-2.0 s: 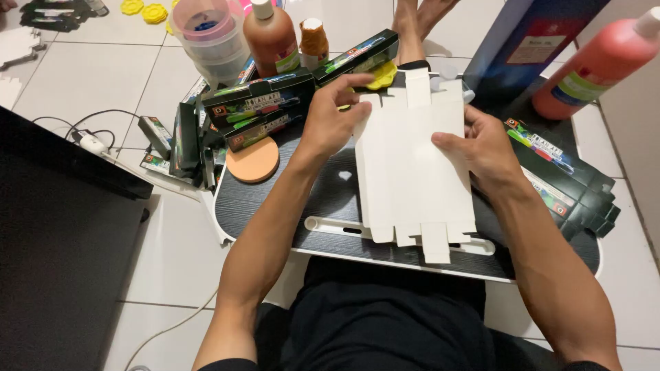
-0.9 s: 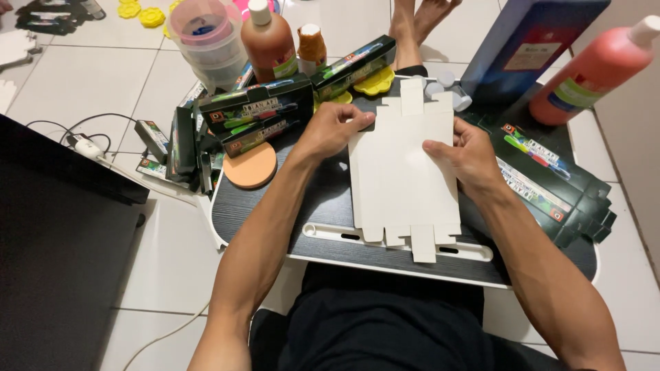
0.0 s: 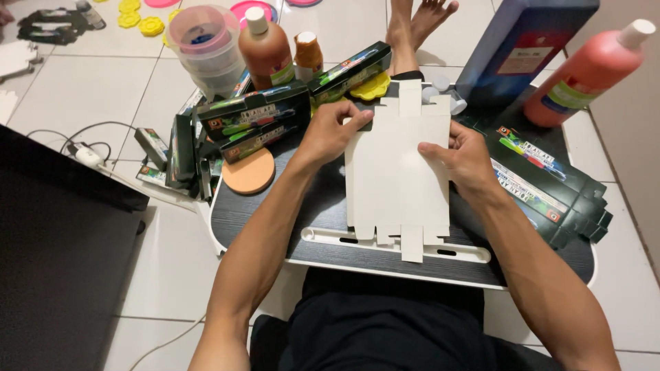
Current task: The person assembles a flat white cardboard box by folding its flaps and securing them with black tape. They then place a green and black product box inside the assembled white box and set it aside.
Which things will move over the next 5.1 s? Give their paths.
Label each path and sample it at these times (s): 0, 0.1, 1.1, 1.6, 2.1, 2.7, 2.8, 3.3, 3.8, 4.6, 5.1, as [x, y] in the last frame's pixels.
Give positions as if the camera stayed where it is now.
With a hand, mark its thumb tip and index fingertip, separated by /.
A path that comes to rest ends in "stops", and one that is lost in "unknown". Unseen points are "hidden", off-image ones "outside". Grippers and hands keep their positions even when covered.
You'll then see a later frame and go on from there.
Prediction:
flat white cardboard box blank: [398, 169] [400, 168] [395, 178] [395, 177] [393, 189] [389, 194] [391, 194] [390, 198] [395, 197] stops
left hand: [369, 113]/[365, 120] [380, 125]/[371, 113] [384, 133]/[383, 114] [368, 127]/[378, 108] [376, 141]/[372, 129] [373, 145]/[371, 144] [373, 145]/[373, 142] [376, 149]/[376, 143] [376, 148]/[377, 139] [377, 137]/[377, 105] [380, 140]/[380, 129]
right hand: [415, 145]/[424, 128] [414, 146]/[424, 130] [412, 147]/[419, 136] [415, 145]/[421, 132] [410, 152]/[415, 138] [405, 157]/[406, 142] [406, 157]/[408, 141] [402, 162]/[404, 147] [409, 157]/[412, 144] [412, 154]/[418, 139] [410, 155]/[415, 133]

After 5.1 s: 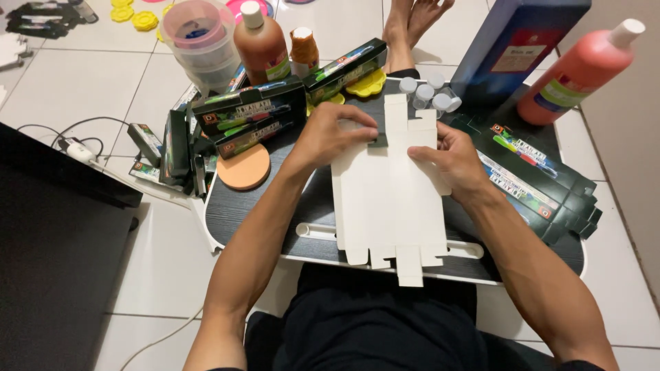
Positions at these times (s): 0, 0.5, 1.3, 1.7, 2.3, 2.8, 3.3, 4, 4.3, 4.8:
flat white cardboard box blank: [390, 191] [387, 195] [381, 198] [387, 199] [388, 195] [382, 199] [382, 201] [384, 192] [387, 194] [387, 205]
left hand: [377, 136]/[376, 125] [386, 164]/[384, 127] [383, 142]/[384, 121] [389, 150]/[389, 141] [401, 128]/[392, 133] [391, 135]/[382, 141] [386, 141]/[378, 142] [396, 146]/[404, 117] [397, 148]/[402, 131] [390, 119]/[394, 120]
right hand: [406, 152]/[411, 130] [404, 142]/[411, 137] [404, 140]/[407, 131] [414, 134]/[413, 127] [416, 129]/[417, 123] [402, 134]/[406, 127] [397, 139]/[408, 115] [404, 134]/[415, 113] [411, 128]/[416, 115] [401, 142]/[404, 126]

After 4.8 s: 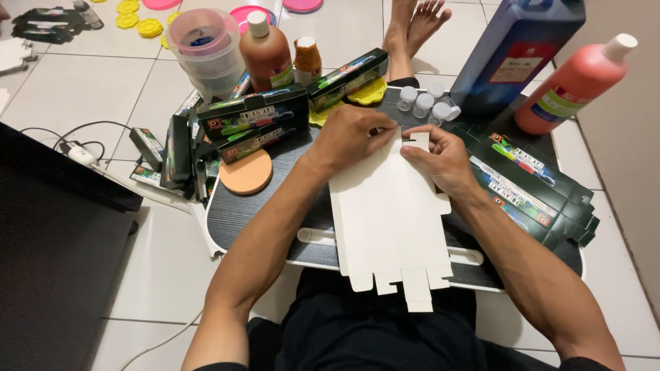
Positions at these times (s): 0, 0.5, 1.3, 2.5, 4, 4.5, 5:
flat white cardboard box blank: [389, 212] [382, 213] [384, 214] [372, 195] [369, 199] [389, 163] [419, 124]
left hand: [393, 127]/[396, 129] [392, 140]/[391, 131] [396, 143]/[400, 136] [387, 131]/[389, 108] [402, 139]/[393, 140] [387, 96]/[374, 39] [371, 140]/[362, 117]
right hand: [403, 150]/[406, 135] [398, 157]/[402, 139] [402, 159]/[405, 139] [410, 147]/[408, 133] [409, 140]/[410, 140] [449, 118]/[448, 127] [501, 108]/[494, 119]

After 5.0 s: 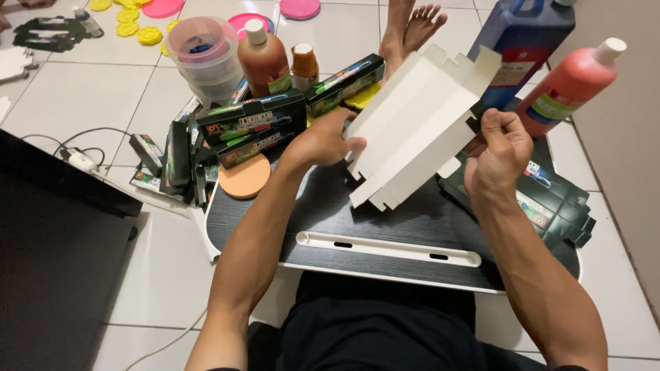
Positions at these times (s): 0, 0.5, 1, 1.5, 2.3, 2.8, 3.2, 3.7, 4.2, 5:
flat white cardboard box blank: [415, 126] [412, 143] [383, 186] [371, 194] [366, 189] [367, 188] [377, 174] [380, 180] [382, 177] [395, 182]
left hand: [368, 143]/[358, 120] [363, 114]/[360, 91] [364, 127]/[364, 109] [392, 142]/[394, 135] [390, 138]/[385, 139] [400, 130]/[391, 131] [380, 104]/[346, 55] [386, 141]/[365, 88] [384, 136]/[365, 88] [375, 135]/[363, 84]
right hand: [494, 109]/[488, 121] [515, 95]/[465, 94] [415, 168]/[407, 153] [396, 159]/[392, 149] [406, 139]/[403, 137] [402, 134]/[401, 134] [417, 125]/[417, 128] [412, 131]/[413, 136] [413, 131]/[418, 142] [407, 142]/[414, 139]

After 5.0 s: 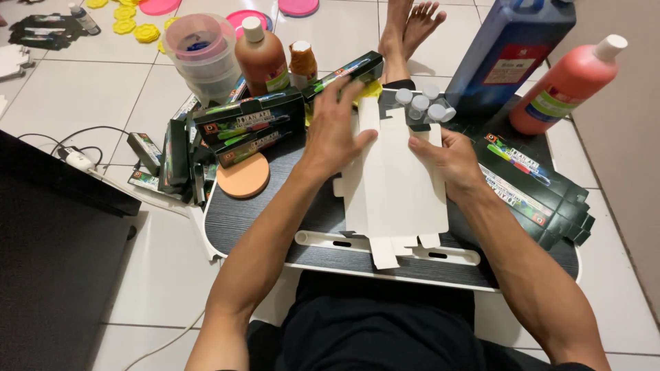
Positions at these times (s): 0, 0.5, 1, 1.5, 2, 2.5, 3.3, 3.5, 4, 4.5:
flat white cardboard box blank: [394, 181] [391, 191] [389, 197] [391, 195] [385, 199] [387, 203] [384, 202] stops
left hand: [374, 135]/[361, 83] [392, 135]/[385, 137] [390, 141]/[386, 138] [392, 136]/[385, 138] [392, 145]/[387, 144] [389, 144]/[385, 143] [384, 143]/[381, 148] [391, 143]/[389, 145] [394, 146]/[387, 146] [384, 146]/[378, 147]

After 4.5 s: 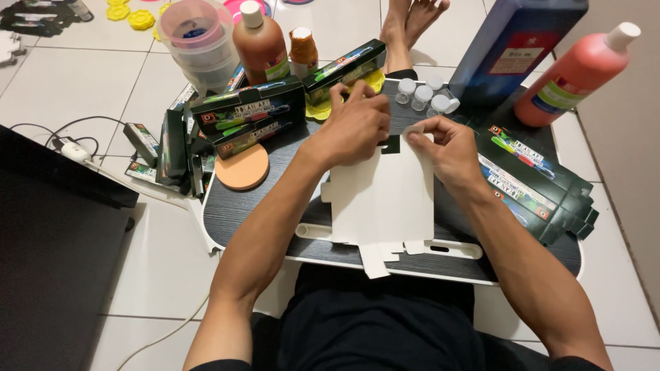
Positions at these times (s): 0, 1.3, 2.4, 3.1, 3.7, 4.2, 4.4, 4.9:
flat white cardboard box blank: [383, 193] [395, 187] [401, 193] [401, 195] [396, 204] [399, 195] [401, 193] [404, 189]
left hand: [387, 137]/[380, 138] [383, 141]/[387, 112] [401, 142]/[391, 139] [390, 138]/[383, 120] [385, 154]/[388, 138] [382, 143]/[383, 125] [379, 144]/[380, 124] [385, 141]/[382, 120]
right hand: [408, 135]/[411, 128] [412, 129]/[419, 124] [419, 133]/[424, 128] [418, 129]/[425, 123] [408, 143]/[414, 135] [412, 135]/[418, 126] [415, 132]/[420, 124] [419, 128]/[428, 121]

